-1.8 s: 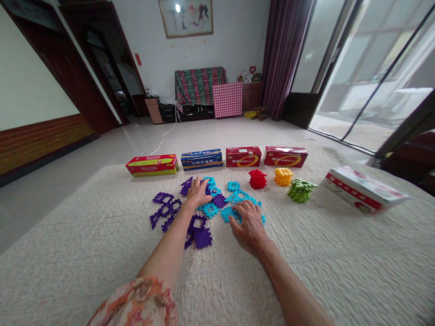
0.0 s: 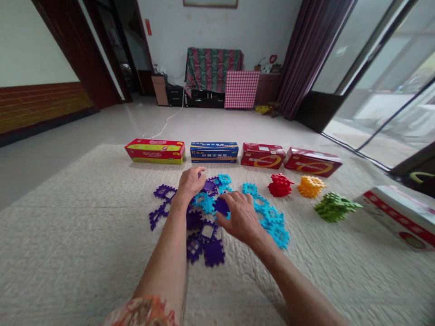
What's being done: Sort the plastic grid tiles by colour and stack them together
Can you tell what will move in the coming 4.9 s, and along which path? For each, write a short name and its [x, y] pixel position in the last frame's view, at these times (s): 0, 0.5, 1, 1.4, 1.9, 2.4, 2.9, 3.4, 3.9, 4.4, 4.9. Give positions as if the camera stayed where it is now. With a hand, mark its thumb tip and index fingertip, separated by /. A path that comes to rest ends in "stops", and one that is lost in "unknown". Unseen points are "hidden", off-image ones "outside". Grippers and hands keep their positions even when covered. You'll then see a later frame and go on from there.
light blue tile with rounded opening: [224, 179] [224, 179] [224, 179] [224, 179] [224, 179] [224, 182] [226, 184] [237, 182] [252, 186] stops
left hand: [203, 175]/[206, 169] [228, 191]/[234, 187] [231, 197]/[234, 194] [232, 198]/[234, 194] [227, 194]/[225, 199] [220, 193]/[221, 194] [221, 193]/[220, 194] [222, 192]/[221, 192] [239, 200]/[240, 203] [239, 200]/[241, 201] [246, 202]/[252, 195]
right hand: [218, 213]/[219, 199] [243, 193]/[247, 185] [245, 191]/[247, 184] [248, 189]/[248, 180] [243, 188]/[236, 180] [230, 186]/[222, 180] [226, 189]/[222, 183] [235, 187]/[232, 180] [253, 193]/[246, 183] [256, 194]/[249, 182] [258, 194]/[251, 181]

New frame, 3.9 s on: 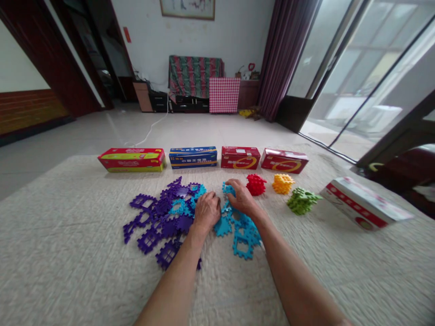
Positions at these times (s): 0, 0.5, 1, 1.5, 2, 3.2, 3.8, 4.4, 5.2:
solid light blue tile: hidden hidden hidden hidden [205, 191] [224, 192] [223, 194] [231, 189] [232, 189]
left hand: [218, 202]/[220, 206] [218, 202]/[221, 204] [224, 204]/[230, 197] [224, 203]/[231, 199] [197, 194]/[203, 192] [218, 191]/[219, 193] [215, 192]/[215, 195] [209, 190]/[212, 189] [208, 191]/[212, 192]
right hand: [231, 195]/[224, 185] [235, 195]/[228, 185] [236, 196]/[229, 183] [237, 196]/[230, 182] [215, 194]/[208, 190] [227, 191]/[224, 198] [223, 200]/[222, 185] [234, 195]/[229, 182] [218, 202]/[209, 197]

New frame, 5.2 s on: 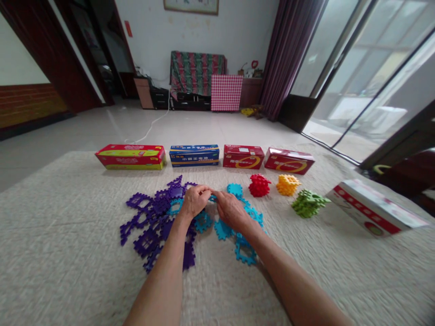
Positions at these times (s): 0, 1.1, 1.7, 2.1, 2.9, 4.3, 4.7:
light blue frame tile: [213, 198] [227, 192] [232, 189] stops
light blue window tile: [203, 221] [203, 221] [203, 221] [203, 221] [203, 221] [195, 218] [193, 220]
light blue arch tile: [175, 207] [175, 207] [175, 207] [175, 207] [175, 207] [172, 197] [171, 199]
left hand: [209, 191]/[214, 192] [210, 194]/[212, 189] [210, 194]/[213, 190] [198, 186]/[200, 182] [179, 198]/[180, 193] [177, 200]/[177, 187] [175, 201]/[175, 188]
right hand: [219, 202]/[210, 197] [226, 199]/[220, 185] [234, 195]/[229, 180] [228, 195]/[233, 179] [208, 223]/[208, 210] [199, 229]/[190, 207] [193, 230]/[188, 209]

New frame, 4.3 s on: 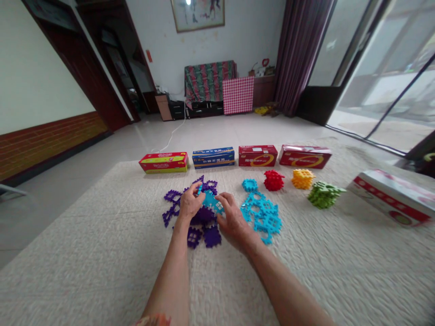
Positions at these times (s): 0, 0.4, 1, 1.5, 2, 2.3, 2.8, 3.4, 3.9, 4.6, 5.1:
light blue window tile: [218, 207] [217, 209] [250, 212] hidden hidden hidden hidden hidden hidden hidden hidden
light blue arch tile: [200, 190] [199, 191] [241, 198] hidden hidden hidden hidden hidden hidden hidden hidden
solid light blue square tile: [242, 217] [242, 217] [242, 217] [245, 217] [260, 212] [265, 212] [252, 215] stops
left hand: [203, 194]/[202, 184] [202, 194]/[200, 184] [238, 199]/[241, 188] [238, 202]/[241, 193] [256, 203]/[254, 196] [257, 200]/[256, 195] [233, 190]/[236, 187] [231, 183]/[234, 179] stops
right hand: [222, 216]/[214, 198] [218, 216]/[213, 199] [249, 212]/[247, 196] [261, 224]/[266, 208] [267, 221]/[270, 207] [272, 219]/[274, 206] [270, 220]/[275, 205] [272, 221]/[277, 207] [262, 208]/[261, 199] [257, 193]/[256, 198] [257, 207]/[253, 200]

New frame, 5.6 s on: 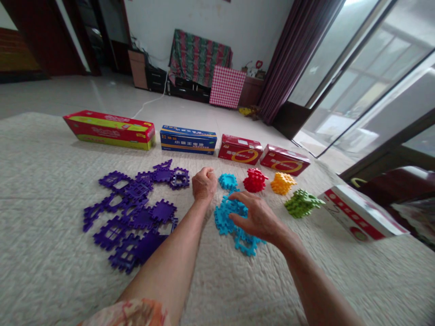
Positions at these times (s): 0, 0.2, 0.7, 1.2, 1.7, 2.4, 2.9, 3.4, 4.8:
light blue cutout tile: [235, 208] [233, 184] [228, 179] stops
light blue frame tile: hidden hidden hidden hidden hidden hidden hidden [237, 196] [240, 204]
right hand: [234, 213]/[228, 199] [235, 192]/[229, 180] [231, 186]/[226, 171] [229, 187]/[228, 168] [229, 186]/[227, 170] [230, 185]/[228, 168] [229, 184]/[230, 170] [249, 184]/[242, 182] [243, 210]/[234, 197]

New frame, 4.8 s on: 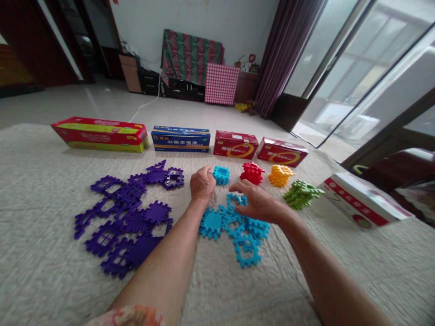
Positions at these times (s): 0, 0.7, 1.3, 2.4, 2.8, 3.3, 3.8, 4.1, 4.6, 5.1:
light blue frame tile: [237, 200] [238, 196] [222, 171] [221, 172] [221, 171] [221, 171] [221, 171] [221, 171] [221, 171] hidden
solid light blue tile: hidden hidden hidden hidden [222, 215] [220, 213] [225, 192] [226, 195] [229, 194] [223, 168]
right hand: [239, 206]/[230, 194] [240, 203]/[231, 191] [226, 176]/[219, 163] [228, 187]/[227, 170] [222, 220]/[214, 205] [226, 221]/[215, 209] [230, 194]/[227, 188] [227, 202]/[227, 188] [234, 202]/[225, 189] [228, 174]/[222, 161]

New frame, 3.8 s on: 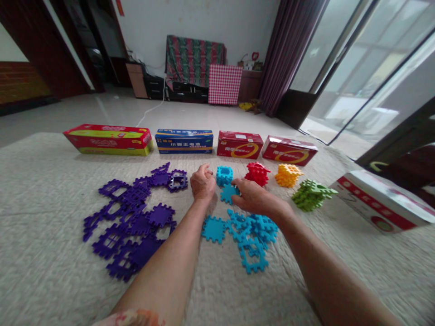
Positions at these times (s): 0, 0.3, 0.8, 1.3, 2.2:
solid light blue tile: [229, 194] [230, 196] [233, 196] [226, 169] [227, 170]
right hand: [235, 195]/[231, 189] [231, 203]/[231, 190] [238, 204]/[229, 191] [232, 175]/[225, 162] [251, 201]/[254, 191]

